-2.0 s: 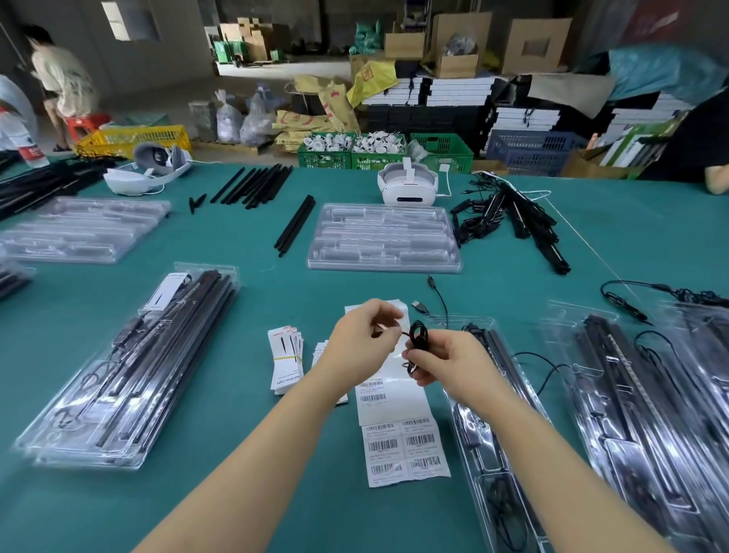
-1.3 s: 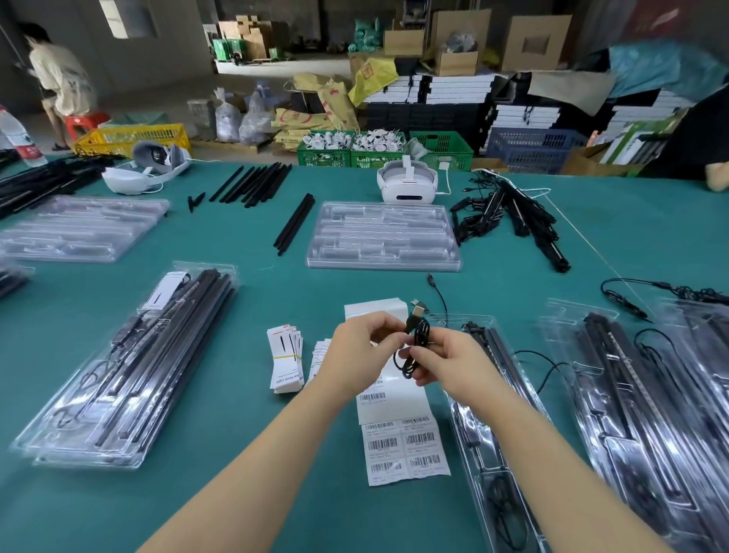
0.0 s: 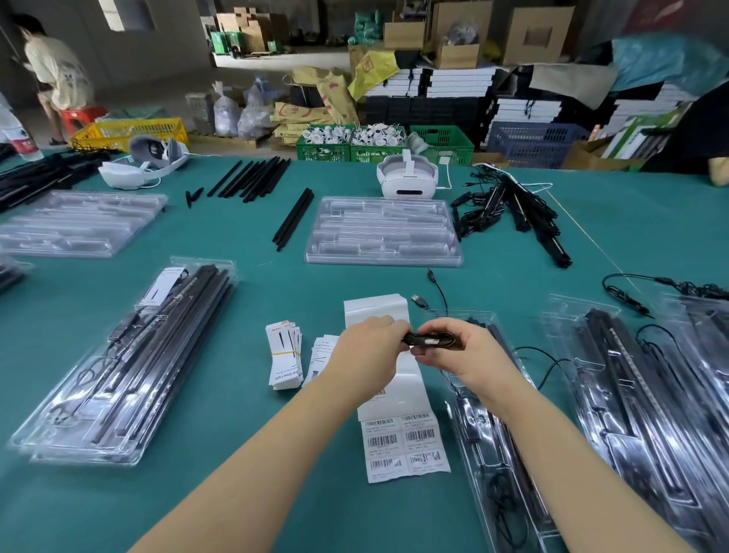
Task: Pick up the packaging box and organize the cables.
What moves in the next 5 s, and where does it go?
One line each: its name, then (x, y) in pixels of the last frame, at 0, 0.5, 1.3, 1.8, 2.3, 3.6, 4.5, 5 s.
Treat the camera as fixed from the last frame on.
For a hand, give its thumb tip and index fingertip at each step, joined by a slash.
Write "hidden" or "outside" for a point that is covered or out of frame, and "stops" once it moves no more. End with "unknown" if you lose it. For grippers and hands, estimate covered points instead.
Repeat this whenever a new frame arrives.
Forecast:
coiled black USB cable: (431, 340) (407, 352) (397, 349) (402, 339) (408, 335) (415, 330) (426, 344) (423, 349)
left hand: (396, 341)/(405, 334) (381, 349)/(402, 344) (369, 346)/(401, 336) (395, 358)/(399, 356) (369, 338)/(405, 343) (426, 328)/(422, 340) (425, 339)/(434, 343) (421, 344)/(428, 349)
right hand: (416, 359)/(414, 334) (416, 355)/(405, 345) (404, 354)/(410, 364) (409, 347)/(414, 361) (415, 341)/(413, 358) (417, 338)/(414, 355) (441, 365)/(433, 339) (449, 382)/(479, 340)

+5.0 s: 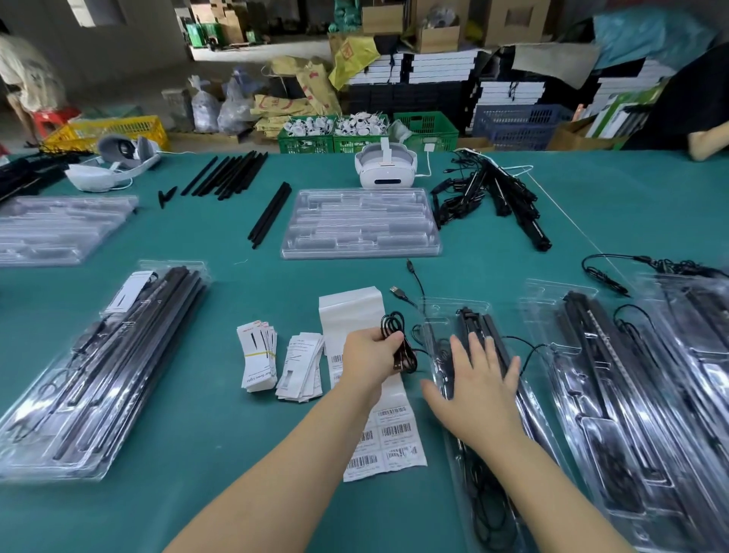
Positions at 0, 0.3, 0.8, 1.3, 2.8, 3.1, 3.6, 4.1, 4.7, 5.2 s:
coiled black USB cable: (399, 342) (407, 342) (421, 342) (435, 344) (434, 342) (434, 339) (434, 336) stops
left hand: (397, 336)/(403, 341) (406, 337)/(413, 341) (424, 335)/(423, 340) (435, 331)/(428, 337) (428, 360)/(424, 339) (424, 348)/(423, 333) (426, 349)/(422, 333) (428, 349)/(435, 339) (429, 348)/(425, 326) (423, 345)/(429, 328)
right hand: (426, 374)/(456, 330) (433, 368)/(449, 332) (439, 366)/(451, 332) stops

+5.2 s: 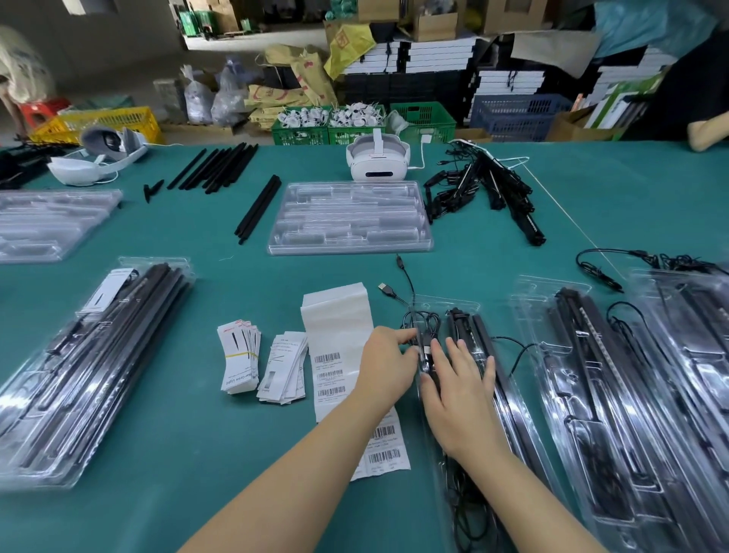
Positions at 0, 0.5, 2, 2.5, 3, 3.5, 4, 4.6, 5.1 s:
clear blister pack of black light bars: (483, 422) (483, 422) (483, 422) (480, 421) (475, 414) (481, 388) (484, 388) (471, 405) (469, 417)
coiled black USB cable: (424, 331) (426, 330) (433, 329) (433, 331) (425, 322) (432, 296) (435, 289) (424, 311) (420, 332)
left hand: (410, 345)/(417, 326) (412, 336)/(408, 314) (423, 321)/(405, 318) (424, 320)/(414, 320) (418, 301)/(412, 306) (426, 267)/(427, 272) (408, 258)/(428, 249) (397, 305)/(411, 295) (400, 315)/(406, 319)
right hand: (427, 368)/(436, 333) (427, 368)/(436, 332) (414, 377)/(431, 338) (414, 387)/(427, 336) (410, 385)/(421, 329) (418, 393)/(417, 332) (425, 378)/(416, 322) (411, 405)/(391, 352) (408, 399)/(380, 353)

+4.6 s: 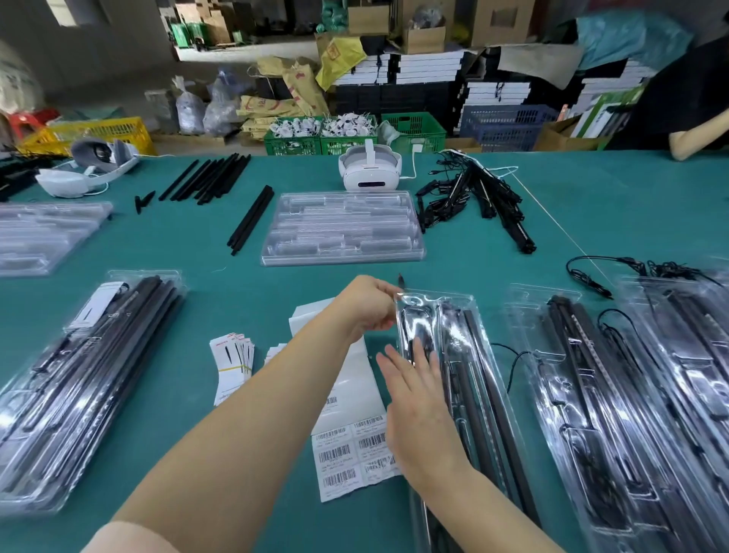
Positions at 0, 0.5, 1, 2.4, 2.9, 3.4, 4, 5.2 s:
clear blister pack of black light bars: (467, 416) (465, 429) (467, 430) (477, 427) (474, 422) (467, 411) (494, 358) (450, 391)
coiled black USB cable: (418, 322) (415, 342) (417, 341) (417, 341) (411, 335) (410, 317) (492, 225) (439, 303)
left hand: (391, 315)/(405, 305) (395, 325)/(401, 329) (413, 325)/(406, 332) (419, 322)/(406, 325) (410, 314)/(401, 320) (402, 287)/(394, 299) (439, 315)/(447, 317) (315, 375)/(313, 355)
right hand: (407, 417)/(386, 363) (404, 411)/(375, 364) (398, 406)/(402, 350) (407, 421)/(408, 368) (397, 412)/(401, 343) (419, 408)/(424, 329) (505, 283)/(498, 258) (474, 365)/(476, 354)

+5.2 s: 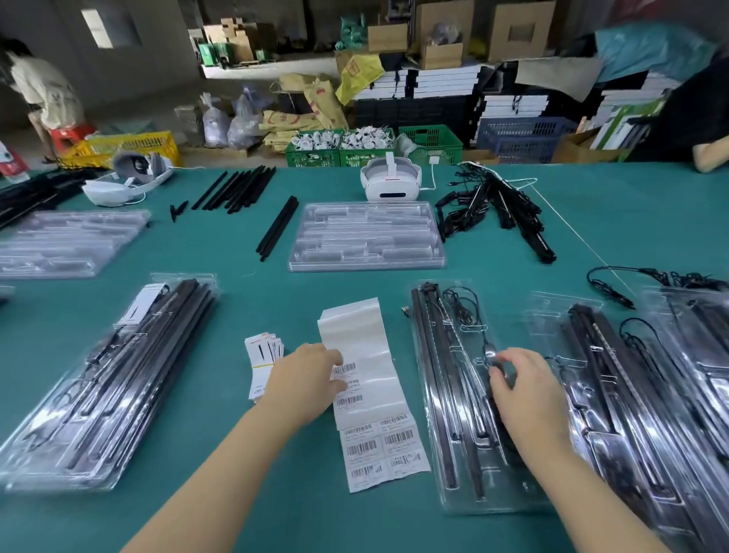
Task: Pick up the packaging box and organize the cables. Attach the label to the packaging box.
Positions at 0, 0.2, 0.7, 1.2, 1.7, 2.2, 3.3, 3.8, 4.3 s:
white barcode label sheet: (369, 391) (369, 391) (375, 381) (385, 392) (380, 395) (375, 398) (369, 398) stops
small barcode sticker: (345, 371) (345, 371) (354, 338) (364, 336) (369, 338) (370, 339) (401, 362) (459, 376) (487, 415)
left hand: (343, 374)/(340, 356) (333, 356)/(315, 337) (341, 313)/(322, 283) (368, 345)/(366, 310) (363, 344)/(366, 340) (365, 343)/(374, 346) (397, 343)/(402, 343) (448, 382)/(448, 383) (487, 401)/(473, 408)
right hand: (496, 368)/(498, 358) (484, 367)/(479, 354) (385, 371)/(403, 324) (394, 338)/(390, 333) (399, 327)/(415, 303) (365, 336)/(360, 330) (409, 354)/(389, 313) (455, 361)/(459, 324) (486, 388)/(479, 357)

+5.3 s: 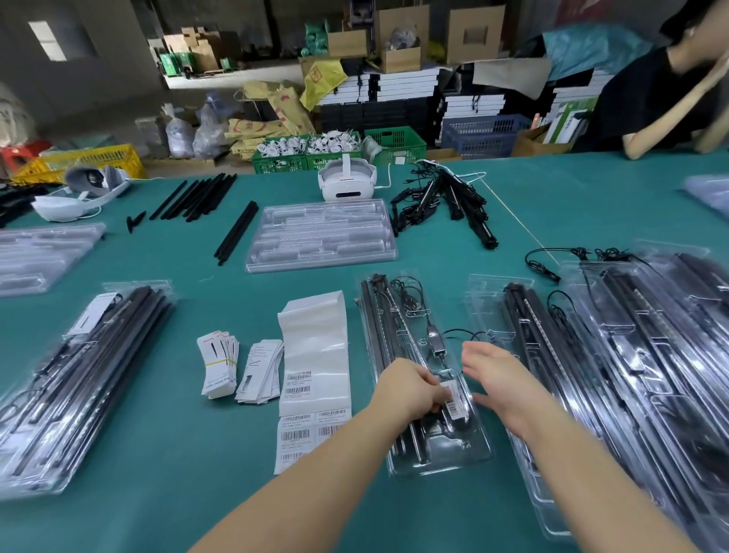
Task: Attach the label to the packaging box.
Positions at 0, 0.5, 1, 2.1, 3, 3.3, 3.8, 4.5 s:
clear blister pack of black light bars: (418, 369) (420, 368) (420, 369) (336, 341) (92, 376) (91, 377) (87, 366) (270, 376)
coiled black USB cable: (409, 295) (415, 297) (417, 298) (332, 267) (105, 296) (104, 298) (124, 278) (286, 265)
left hand: (449, 395)/(442, 401) (464, 409)/(430, 366) (452, 391)/(437, 367) (294, 327)/(306, 326) outside/(22, 370) outside/(11, 367) (37, 353)/(28, 356) (223, 372)/(234, 368)
right hand: (463, 354)/(459, 343) (464, 368)/(458, 351) (462, 364)/(456, 348) (420, 336)/(404, 336) (419, 385)/(428, 372) (420, 385)/(427, 371) (420, 384)/(427, 371) (383, 329)/(376, 336)

